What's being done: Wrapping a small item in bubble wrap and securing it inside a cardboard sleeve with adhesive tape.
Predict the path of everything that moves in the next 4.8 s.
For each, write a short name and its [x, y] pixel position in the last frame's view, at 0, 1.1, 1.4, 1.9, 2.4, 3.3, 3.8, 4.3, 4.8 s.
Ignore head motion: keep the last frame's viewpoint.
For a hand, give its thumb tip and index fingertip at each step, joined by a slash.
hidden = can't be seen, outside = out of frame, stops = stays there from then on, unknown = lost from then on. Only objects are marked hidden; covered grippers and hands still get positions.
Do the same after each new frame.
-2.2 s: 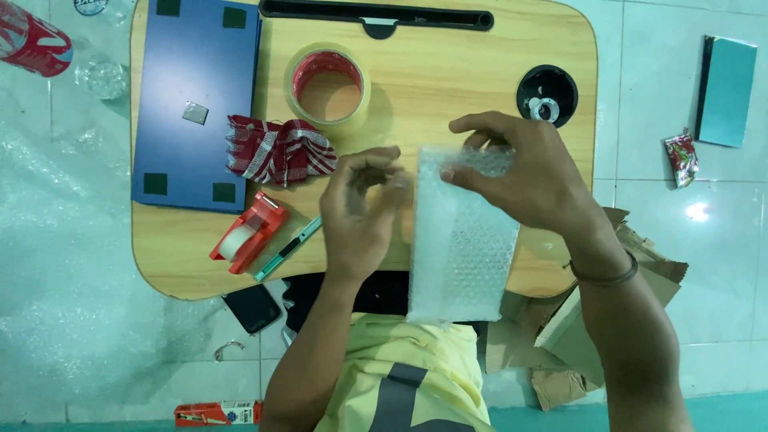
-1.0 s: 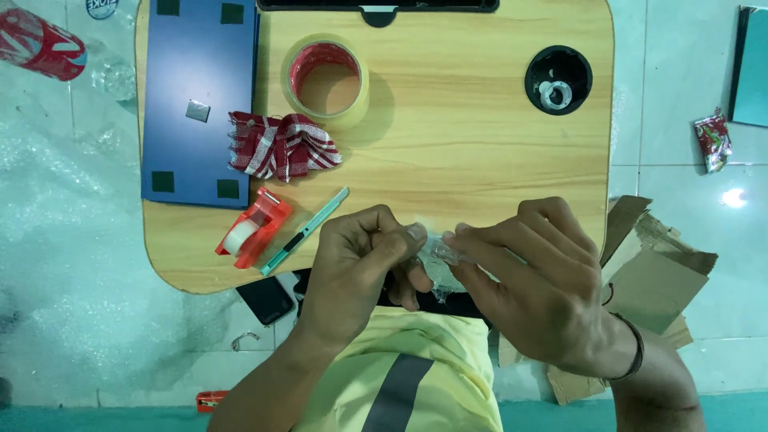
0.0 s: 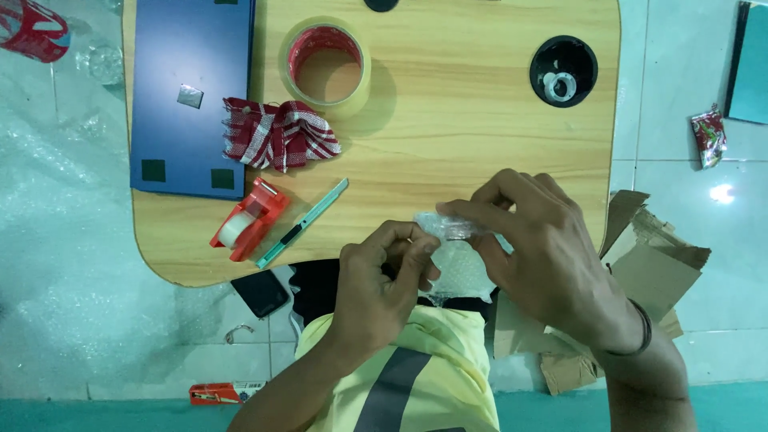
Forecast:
bubble-wrapped flat package: [458, 254] [456, 254] [460, 253] [460, 249] [467, 221] [468, 214] stops
red tape dispenser: [250, 220] [250, 220] [250, 220] [250, 220] [250, 220] [286, 224] [408, 213] [409, 217] [409, 222]
left hand: [433, 246]/[435, 250] [430, 225]/[408, 226] [436, 224]/[412, 184] [439, 217]/[419, 170] [367, 232]/[354, 206] [276, 270]/[245, 222] [380, 245]/[388, 196] [366, 247]/[390, 196] [366, 246]/[381, 201]
right hand: [477, 238]/[447, 214] [473, 226]/[438, 198] [452, 242]/[441, 191] [470, 216]/[462, 158] [481, 138]/[480, 96] [578, 142]/[561, 134] [433, 234]/[437, 191] [447, 250]/[451, 239] [482, 236]/[473, 241]

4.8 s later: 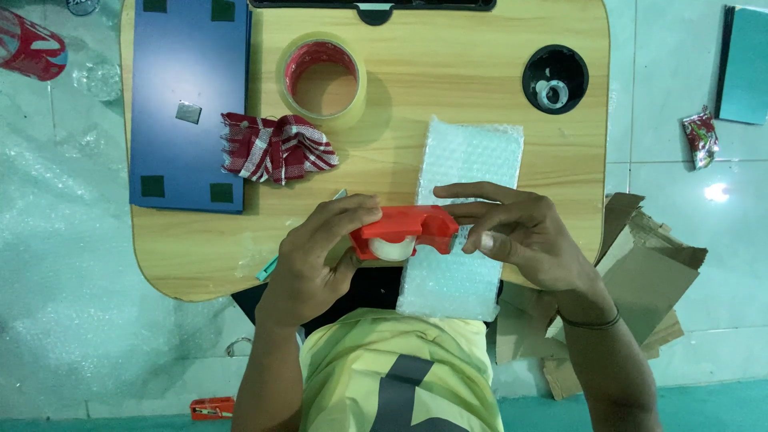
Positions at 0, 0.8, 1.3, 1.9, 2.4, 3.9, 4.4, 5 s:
bubble-wrapped flat package: [462, 220] [462, 220] [462, 220] [462, 220] [462, 220] [482, 234] [510, 250] [515, 256]
red tape dispenser: [404, 232] [404, 229] [404, 234] [407, 238] [301, 211] [282, 213] stops
left hand: [364, 256]/[376, 213] [381, 241]/[383, 202] [380, 246]/[379, 203] [384, 251]/[379, 208] [293, 233]/[263, 195] [500, 180]/[480, 150] [496, 255]/[511, 221] [490, 255]/[513, 227]
right hand: [476, 244]/[468, 249] [459, 244]/[464, 248] [457, 248]/[466, 252] [458, 250]/[472, 258] [485, 244]/[475, 225] [574, 204]/[628, 151] [666, 253]/[693, 193] [608, 260]/[605, 224]

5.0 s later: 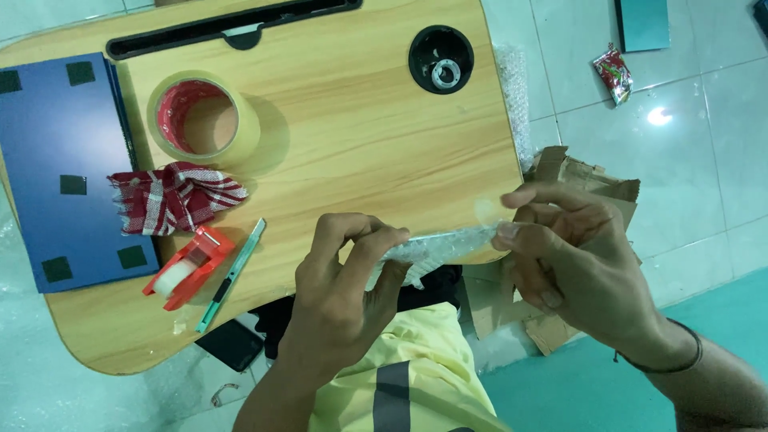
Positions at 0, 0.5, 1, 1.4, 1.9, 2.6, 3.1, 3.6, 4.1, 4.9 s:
bubble-wrapped flat package: [434, 250] [433, 250] [434, 251] [427, 248] [411, 249] [391, 254] [392, 251] [396, 250] [444, 201] [398, 172]
left hand: [400, 259]/[404, 231] [400, 256]/[404, 229] [399, 256]/[400, 228] [396, 251]/[394, 220] [391, 238]/[386, 212] [379, 206]/[369, 197] [384, 206]/[373, 199] [384, 207]/[339, 150] [411, 315]/[375, 268] [366, 270]/[341, 199]
right hand: [513, 236]/[503, 200] [513, 236]/[484, 208] [506, 263]/[481, 232] [492, 265]/[498, 178] [469, 242]/[482, 196] [442, 219]/[444, 209] [436, 214]/[439, 193] [430, 188]/[440, 194] [500, 117]/[501, 136] [467, 158]/[488, 181]

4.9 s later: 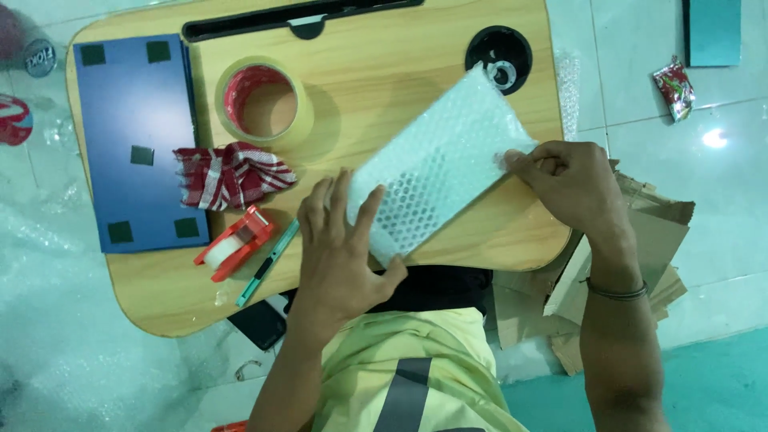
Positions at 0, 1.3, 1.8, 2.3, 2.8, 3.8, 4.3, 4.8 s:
bubble-wrapped flat package: [437, 168] [412, 160] [412, 160] [412, 160] [412, 160] [570, 113] [523, 163] [415, 210]
folded cardboard sheet with red print: [624, 266] [632, 269] [717, 263] [756, 222] [514, 136] [381, 190] [380, 188] [420, 145]
left hand: [397, 259]/[381, 186] [575, 282]/[561, 270] [619, 294]/[599, 257] [621, 253]/[615, 239] [352, 188]/[355, 178] [269, 192]/[262, 186] [320, 154]/[333, 134] [319, 151]/[353, 121]
right hand: [509, 160]/[528, 184] [652, 293]/[660, 293] [747, 314]/[760, 319] outside [592, 219]/[601, 156] [592, 181]/[613, 49] [543, 233]/[575, 92] [419, 270]/[408, 169]

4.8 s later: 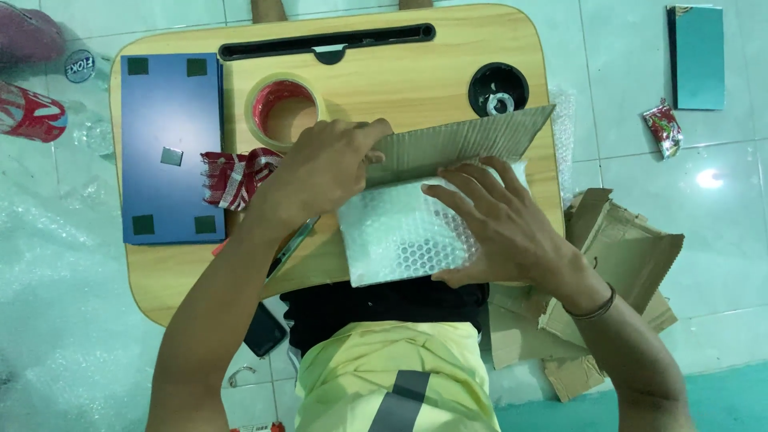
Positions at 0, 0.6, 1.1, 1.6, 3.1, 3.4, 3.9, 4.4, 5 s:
folded cardboard sheet with red print: [444, 162] [450, 168] [440, 193] [436, 188] [429, 198] [432, 197] [432, 202] [439, 207] [439, 207]
large roll of clear packing tape: [284, 112] [284, 112] [284, 112] [284, 112] [284, 112] [284, 112] [329, 95] [429, 149] [434, 149]
left hand: [350, 166]/[382, 141] [385, 167]/[395, 163] [380, 208]/[399, 203] [384, 214]/[398, 201] [371, 248]/[403, 206] [402, 255]/[396, 197] [359, 128]/[336, 129] [421, 191]/[422, 151] [428, 195]/[434, 180]
right hand: [433, 282]/[429, 186] [423, 257]/[430, 194] [421, 258]/[450, 235] [456, 246]/[486, 237] [441, 192]/[453, 166] [429, 196]/[443, 166] [429, 199]/[444, 172] [466, 186]/[461, 176] [441, 183]/[437, 174]

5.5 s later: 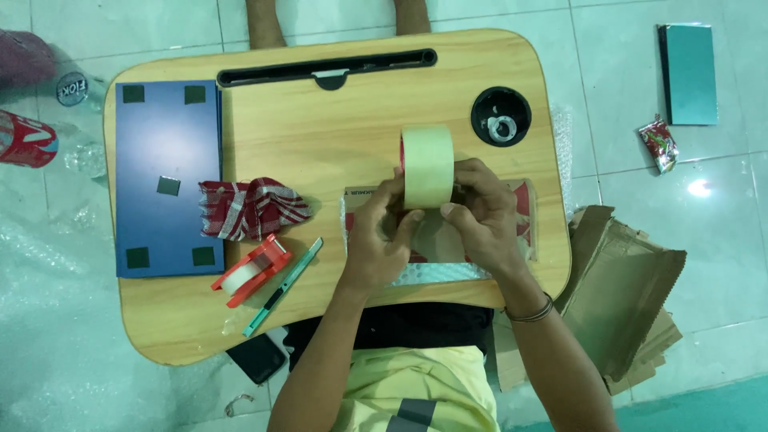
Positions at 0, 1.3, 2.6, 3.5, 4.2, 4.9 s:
right hand: [441, 202]/[438, 184] [458, 191]/[457, 206] [461, 183]/[456, 201] [487, 175]/[474, 162] [462, 165]/[469, 160] [464, 176]/[464, 163]

